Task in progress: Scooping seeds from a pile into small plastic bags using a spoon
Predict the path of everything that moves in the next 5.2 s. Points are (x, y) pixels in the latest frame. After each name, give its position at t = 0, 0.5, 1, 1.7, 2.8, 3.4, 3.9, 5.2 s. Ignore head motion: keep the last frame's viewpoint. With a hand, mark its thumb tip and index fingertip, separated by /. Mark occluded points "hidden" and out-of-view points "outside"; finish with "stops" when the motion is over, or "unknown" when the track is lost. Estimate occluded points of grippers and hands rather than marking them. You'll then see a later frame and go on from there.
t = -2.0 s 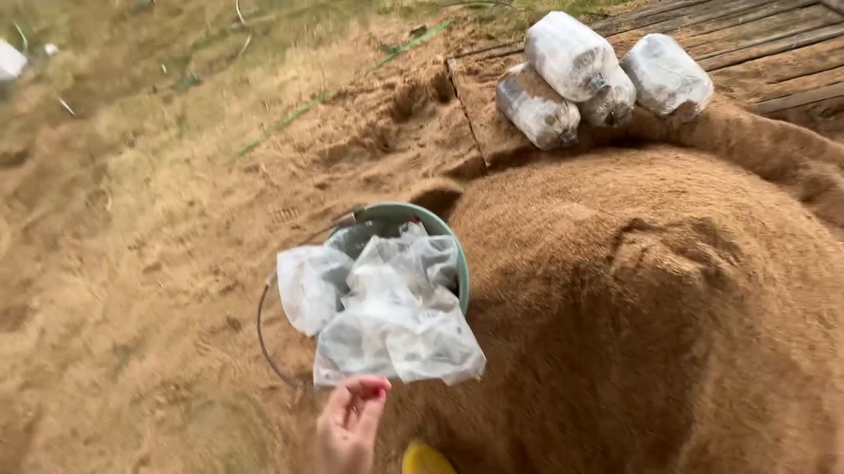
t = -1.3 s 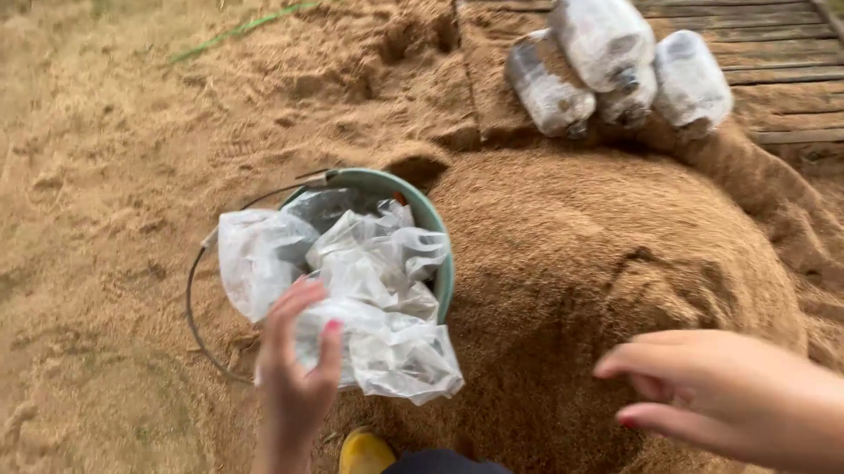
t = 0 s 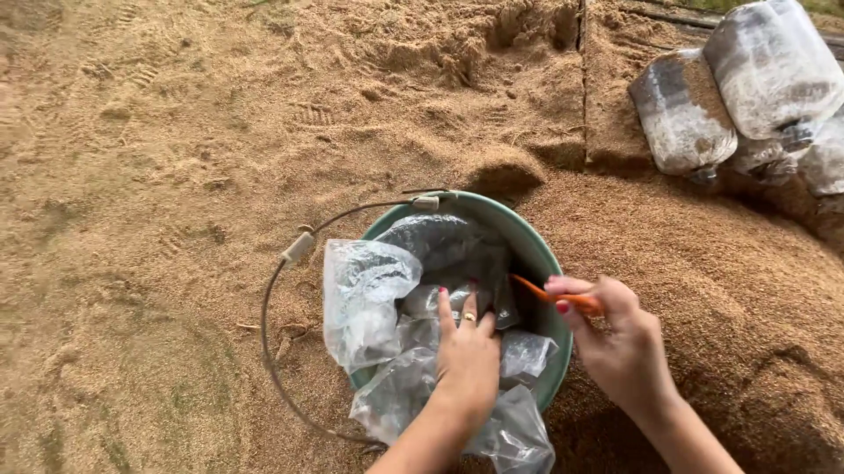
orange plastic spoon: (554, 298) (495, 351) outside hidden outside outside outside outside
small clear plastic bag: (363, 300) (404, 279) (721, 461) outside outside outside outside outside
bunch of empty plastic bags: (448, 362) (465, 369) (422, 362) (479, 445) stops
left hand: (493, 350)/(487, 340) (506, 355)/(508, 342) (484, 388)/(495, 352) outside outside outside outside outside
right hand: (555, 318)/(550, 290) (450, 318)/(443, 317) outside outside outside outside outside outside

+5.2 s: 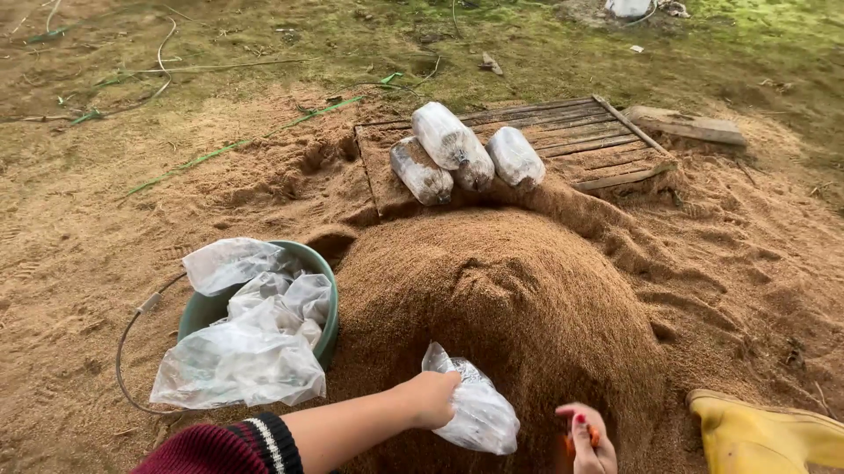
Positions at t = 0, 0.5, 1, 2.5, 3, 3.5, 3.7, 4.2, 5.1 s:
orange plastic spoon: (578, 441) (533, 380) (531, 356) (531, 356) (531, 356) (531, 356) (531, 356) (531, 356) (554, 375)
small clear plastic bag: (472, 406) (476, 412) (465, 355) (540, 421) (549, 468) (551, 464) (520, 465) (440, 451) (428, 398)
left hand: (445, 407)/(450, 389) (445, 415)/(449, 405) (477, 394)/(481, 372) (481, 406)/(477, 410) (477, 367)/(481, 363) (487, 388)/(489, 376) (507, 440)/(495, 395) (444, 428)/(425, 400) (422, 362)/(411, 350)
right hand: (568, 421)/(554, 414) (516, 400)/(532, 354) (486, 408)/(482, 384) unknown

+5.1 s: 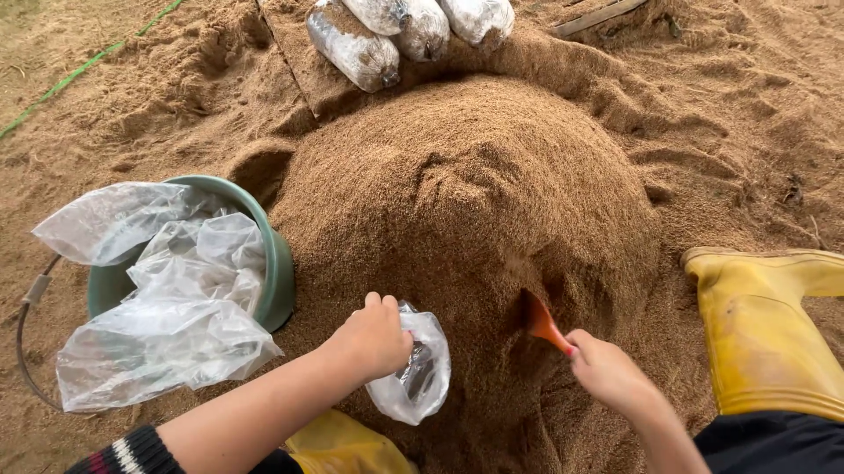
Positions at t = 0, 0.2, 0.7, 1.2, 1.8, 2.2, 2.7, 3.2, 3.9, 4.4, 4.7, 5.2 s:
orange plastic spoon: (550, 330) (524, 347) (526, 334) (506, 347) (533, 313) (509, 341) (500, 340) (532, 316) (504, 333) (482, 324) (518, 330) (505, 332)
small clear plastic bag: (411, 369) (425, 360) (437, 359) (430, 358) (424, 355) (424, 361) (421, 363) (420, 360) (417, 363) (420, 358) (422, 361) (425, 363)
left hand: (398, 331)/(384, 318) (416, 325)/(409, 299) (429, 339)/(442, 321) (439, 348)/(436, 296) (427, 344)/(404, 291) (415, 339)/(406, 296) (413, 334)/(405, 299) (414, 335)/(406, 306) (408, 336)/(421, 307) (401, 326)/(398, 314) (416, 318)/(419, 322) (415, 321)/(423, 330)
right hand: (571, 352)/(567, 364) (536, 349)/(524, 356) (542, 342)/(524, 344) (529, 359)/(515, 371) (564, 360)/(554, 337) (518, 345)/(505, 348) (520, 361)/(503, 358) (553, 355)/(544, 338) (522, 342)/(504, 347) (524, 371)/(508, 350) (544, 349)/(535, 342) (525, 343)/(508, 346)

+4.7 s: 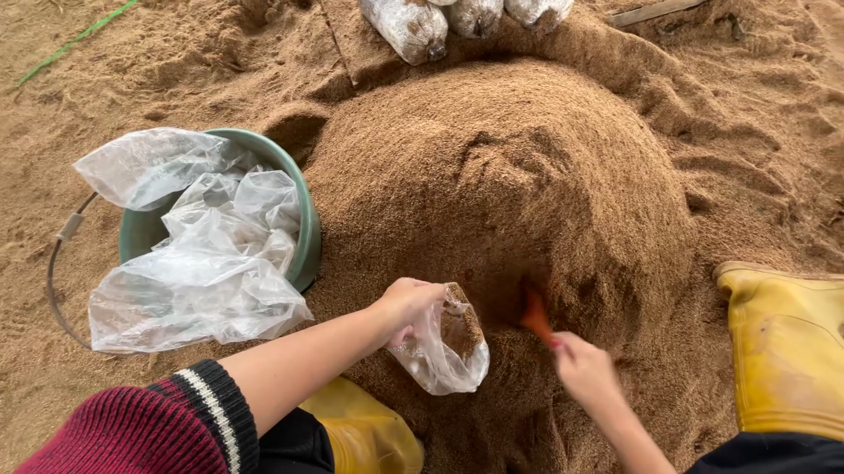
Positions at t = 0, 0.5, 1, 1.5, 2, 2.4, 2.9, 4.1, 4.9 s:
orange plastic spoon: (539, 324) (527, 324) (522, 319) (515, 330) (503, 329) (551, 306) (514, 324) (509, 319) (527, 319)
left hand: (441, 298)/(442, 303) (437, 302)/(444, 312) (436, 299)/(434, 314) (429, 308)/(455, 285) (423, 309)/(445, 278) (430, 307)/(444, 280) (433, 316)/(416, 322) (425, 290)/(422, 307) (425, 284)/(421, 294)
right hand: (563, 346)/(553, 338) (546, 338)/(527, 338) (560, 368)/(547, 350) (533, 339)/(520, 350) (531, 364)/(517, 356) (576, 347)/(573, 332) (533, 341)/(517, 342) (527, 340)/(511, 331) (551, 345)/(543, 326)

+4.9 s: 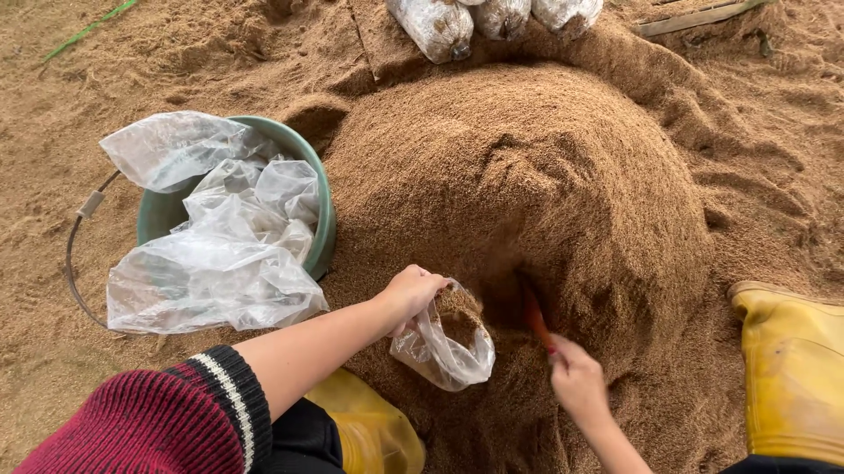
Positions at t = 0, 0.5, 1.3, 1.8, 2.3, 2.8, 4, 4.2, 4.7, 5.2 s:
orange plastic spoon: (538, 324) (530, 326) (524, 334) (532, 333) (551, 306) (528, 333) (532, 307) (546, 318) (526, 326) (495, 328)
small clear plastic bag: (444, 340) (443, 339) (442, 336) (442, 333) (442, 335) (444, 334) (439, 323) (436, 326) stops
left hand: (440, 281)/(434, 291) (439, 282)/(433, 291) (439, 281)/(433, 280) (437, 278)/(426, 267) (435, 281)/(440, 275) (432, 320)/(461, 280) (434, 288)/(459, 272) (459, 295)/(438, 275) (436, 289)/(450, 289) (427, 279)/(439, 266)
right hand: (561, 351)/(553, 332) (546, 347)/(530, 341) (546, 359)/(536, 341) (545, 350)/(527, 334) (569, 349)/(558, 324) (540, 349)/(526, 337) (576, 371)/(555, 339) (568, 351)/(558, 331) (541, 344)/(526, 334) (519, 375)/(506, 345)

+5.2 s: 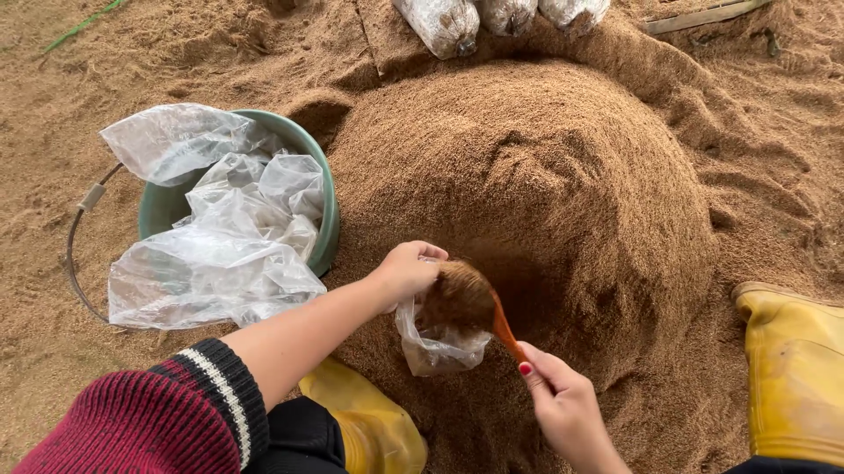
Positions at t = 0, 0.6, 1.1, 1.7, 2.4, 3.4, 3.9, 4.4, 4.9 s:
orange plastic spoon: (501, 327) (529, 337) (538, 322) (481, 314) (521, 337) (495, 297) (516, 335) (533, 298) (553, 285)
small clear plastic bag: (440, 329) (448, 325) (455, 318) (446, 319) (457, 313) (445, 316) (441, 314) (443, 308) (435, 306)
left hand: (433, 276)/(445, 264) (453, 284)/(405, 302) (447, 300)/(432, 269) (435, 265)/(435, 271) (469, 307)/(398, 262) (418, 298)/(426, 260) (413, 286)/(425, 259) (439, 256)/(440, 264) (430, 244)/(429, 250)
right hand: (525, 374)/(512, 343) (557, 357)/(548, 340) (552, 342)/(537, 329) (532, 375)/(518, 337) (543, 358)/(531, 339) (544, 353)/(527, 322) (533, 350)/(523, 338) (550, 331)/(534, 311) (571, 332)/(564, 306)

